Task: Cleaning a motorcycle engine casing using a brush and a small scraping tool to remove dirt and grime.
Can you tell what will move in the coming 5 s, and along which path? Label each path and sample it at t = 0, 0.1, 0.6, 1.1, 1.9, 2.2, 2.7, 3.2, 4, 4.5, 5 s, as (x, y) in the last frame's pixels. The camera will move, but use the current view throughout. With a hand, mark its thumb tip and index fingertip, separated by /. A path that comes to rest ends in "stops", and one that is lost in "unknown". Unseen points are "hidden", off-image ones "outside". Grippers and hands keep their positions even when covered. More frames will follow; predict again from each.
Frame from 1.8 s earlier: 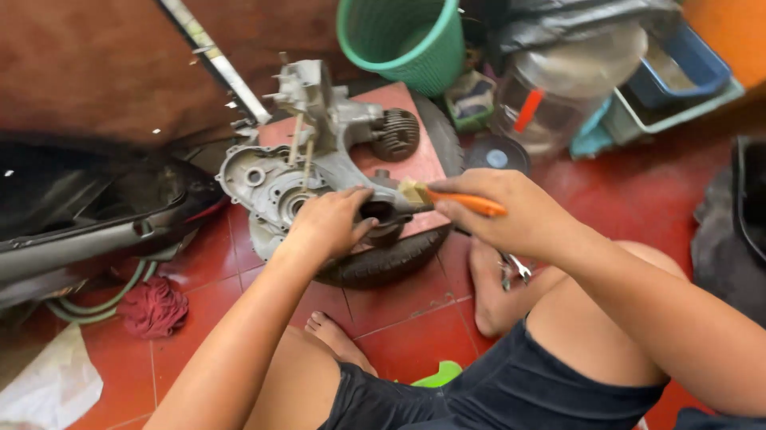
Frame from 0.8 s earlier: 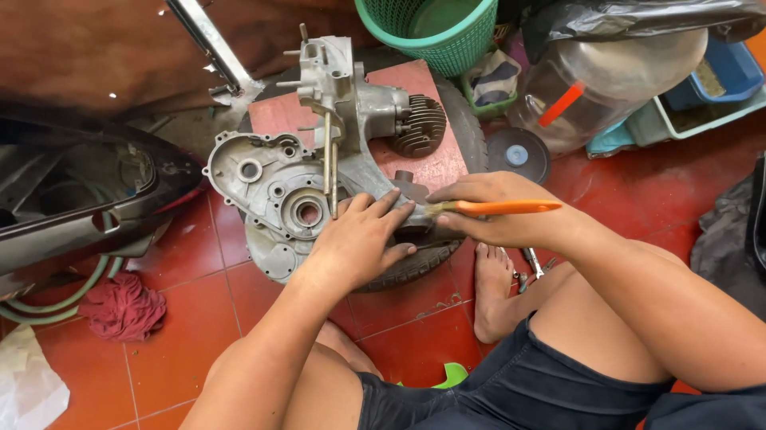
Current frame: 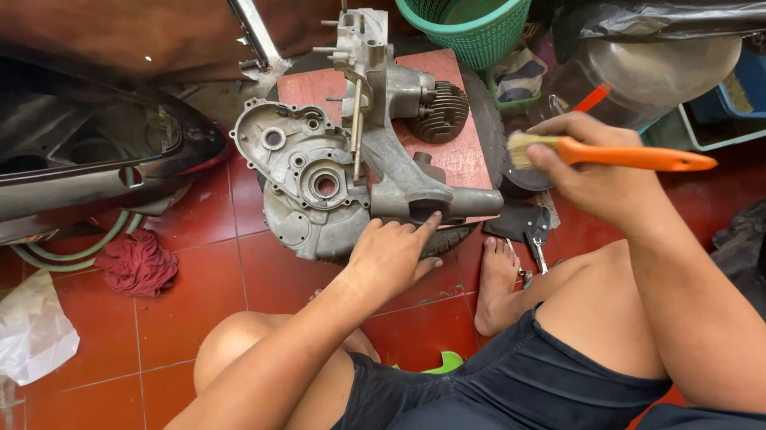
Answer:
orange-handled paintbrush: (608, 155) (579, 173) (545, 203) (459, 234) (592, 296) (562, 271) (562, 261) (573, 253) (633, 253) (612, 229) (499, 257)
grey engine casing half with arm and long studs: (383, 146) (383, 146) (391, 152) (395, 147) (523, 153) stops
grey-handled screwdriver: hidden hidden hidden hidden hidden (545, 252) (545, 252) (545, 252) (582, 229) (621, 204) (652, 176)
folding metal multi-tool: hidden hidden hidden hidden (558, 305) (558, 305) (553, 309) (531, 319) (543, 322) (543, 322) hidden
left hand: (435, 261)/(433, 209) (434, 265)/(435, 207) (436, 268)/(438, 222) (467, 251)/(486, 224) (591, 301)/(594, 297) (559, 275)/(570, 273) (560, 263)/(567, 260) (573, 257)/(580, 252) (630, 259)/(651, 247) (620, 241)/(662, 208) (544, 266)/(531, 281)
right hand: (537, 153)/(543, 134) (513, 177)/(511, 157) (494, 203)/(492, 180) (458, 250)/(455, 230) (540, 307)/(542, 302) (516, 291)/(521, 291) (534, 280)/(539, 278) (523, 316)/(537, 309) (517, 255)/(520, 245) (652, 211)/(650, 183) (716, 169)/(710, 122)

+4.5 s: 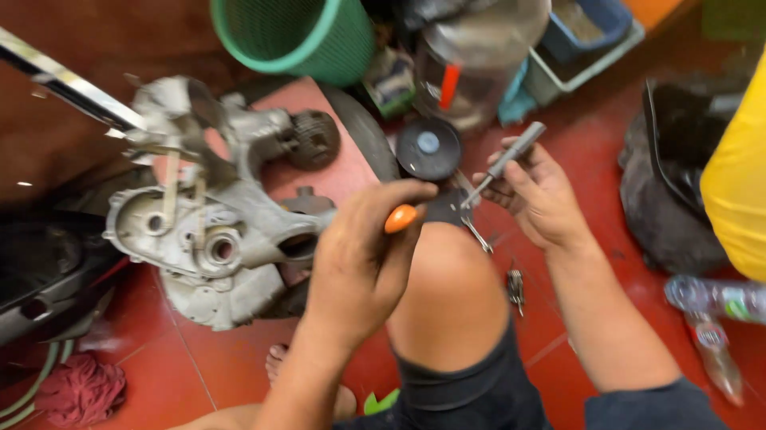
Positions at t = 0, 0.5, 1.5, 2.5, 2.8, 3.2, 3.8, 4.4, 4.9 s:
orange-handled paintbrush: (399, 220) (348, 267) (289, 299) (244, 339) (277, 326) (282, 290) (312, 270) (304, 263) (303, 256)
grey engine casing half with arm and long studs: (245, 191) (245, 191) (245, 191) (245, 191) (245, 191) (245, 191) (294, 205) (306, 198) (304, 194)
grey-handled screwdriver: (500, 167) (435, 159) (367, 234) (387, 247) (390, 249) (380, 243) (407, 281) (400, 241) (400, 245)
left hand: (415, 226)/(424, 191) (380, 263)/(381, 279) (320, 277)/(306, 264) (279, 310)/(274, 296) (322, 302)/(309, 289) (322, 275)/(318, 267) (324, 275)/(321, 249) (321, 270)/(299, 233) (320, 262)/(301, 238)
right hand: (513, 168)/(509, 142) (442, 149)/(429, 111) (405, 235)/(404, 199) (413, 263)/(409, 229) (416, 265)/(415, 230) (387, 260)/(373, 249) (395, 303)/(390, 292) (396, 262)/(397, 248) (388, 262)/(393, 252)

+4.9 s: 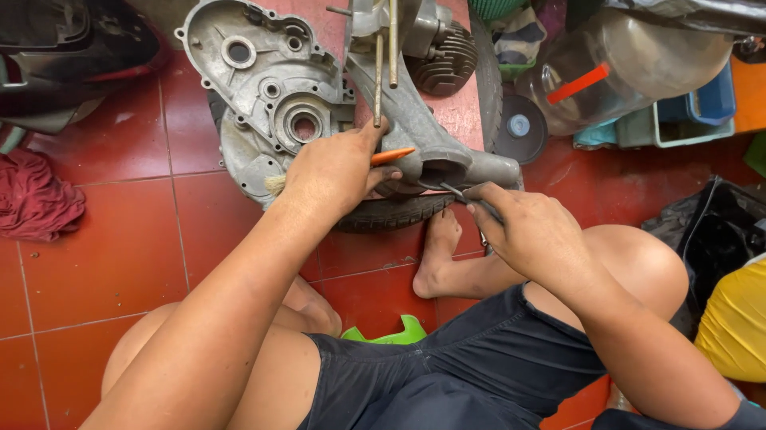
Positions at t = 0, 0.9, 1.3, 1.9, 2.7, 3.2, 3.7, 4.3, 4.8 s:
grey-handled screwdriver: (469, 201) (462, 203) (459, 202) (453, 196) (460, 207) (467, 206) (470, 208) (457, 207) (457, 206)
right hand: (474, 211)/(476, 204) (461, 208)/(460, 202) (454, 202)/(454, 197) (447, 198)/(454, 188) (459, 212)/(464, 208) (475, 215)/(477, 208) (472, 211)/(474, 207) (455, 212)/(459, 209) (455, 212)/(458, 209)

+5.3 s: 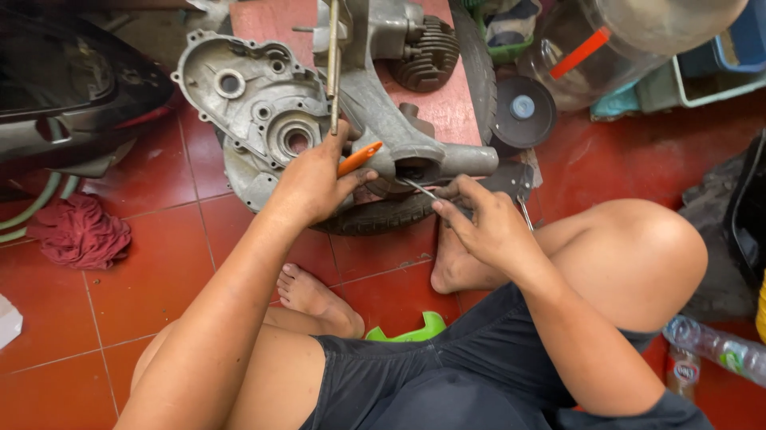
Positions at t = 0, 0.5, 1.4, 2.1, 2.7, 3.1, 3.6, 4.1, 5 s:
right hand: (440, 207)/(445, 202) (430, 204)/(437, 202) (426, 199)/(433, 196) (432, 204)/(437, 202) (453, 211)/(457, 203) (450, 212)/(458, 200) (453, 202)/(462, 192) (454, 198)/(465, 190) (435, 192)/(450, 185)

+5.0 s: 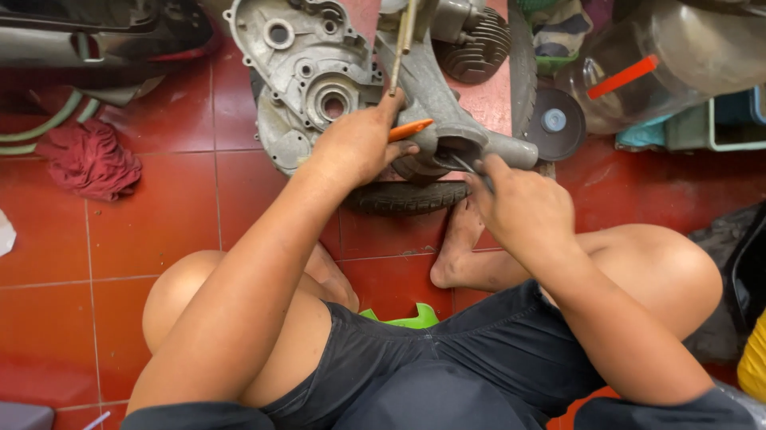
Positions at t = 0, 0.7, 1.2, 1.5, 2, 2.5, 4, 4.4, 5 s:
orange-handled paintbrush: (393, 134) (386, 137) (384, 136) (386, 136) (387, 132) (407, 136) (426, 150) stops
grey engine casing half with arm and long studs: (419, 78) (420, 78) (419, 78) (417, 76) (415, 73) (428, 69) (436, 94) stops
grey-handled screwdriver: (478, 174) (474, 176) (473, 181) (472, 182) (467, 182) (523, 194) (512, 185) (503, 177) (497, 174)
left hand: (412, 152)/(395, 115) (411, 152)/(393, 114) (408, 154)/(392, 116) (407, 153)/(390, 118) (409, 151)/(391, 113) (433, 152)/(405, 102) (440, 170)/(423, 123) stops
right hand: (475, 180)/(489, 176) (475, 182)/(485, 180) (469, 187)/(481, 185) (475, 192)/(484, 190) (468, 190)/(473, 188) (518, 207)/(530, 194) (517, 200)/(520, 189) (504, 191)/(509, 180) (496, 183)/(497, 168)

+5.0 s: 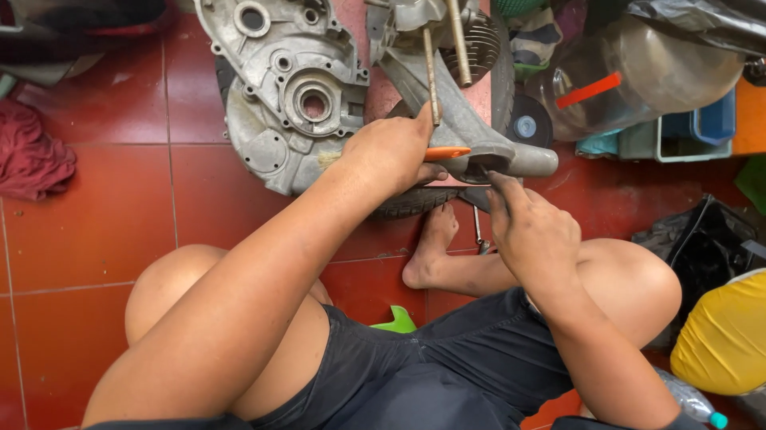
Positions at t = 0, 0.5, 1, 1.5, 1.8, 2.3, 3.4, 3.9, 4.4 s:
left hand: (438, 176)/(421, 119) (437, 178)/(426, 118) (439, 179)/(426, 121) (438, 180)/(423, 127) (440, 178)/(424, 129) (433, 176)/(430, 98) stops
right hand: (493, 194)/(494, 179) (489, 195)/(504, 184) (473, 189)/(487, 182) (482, 191)/(497, 184) (483, 182)/(496, 177) (505, 195)/(506, 189) (492, 199)/(508, 183) (487, 200)/(495, 185) (499, 200)/(494, 180)

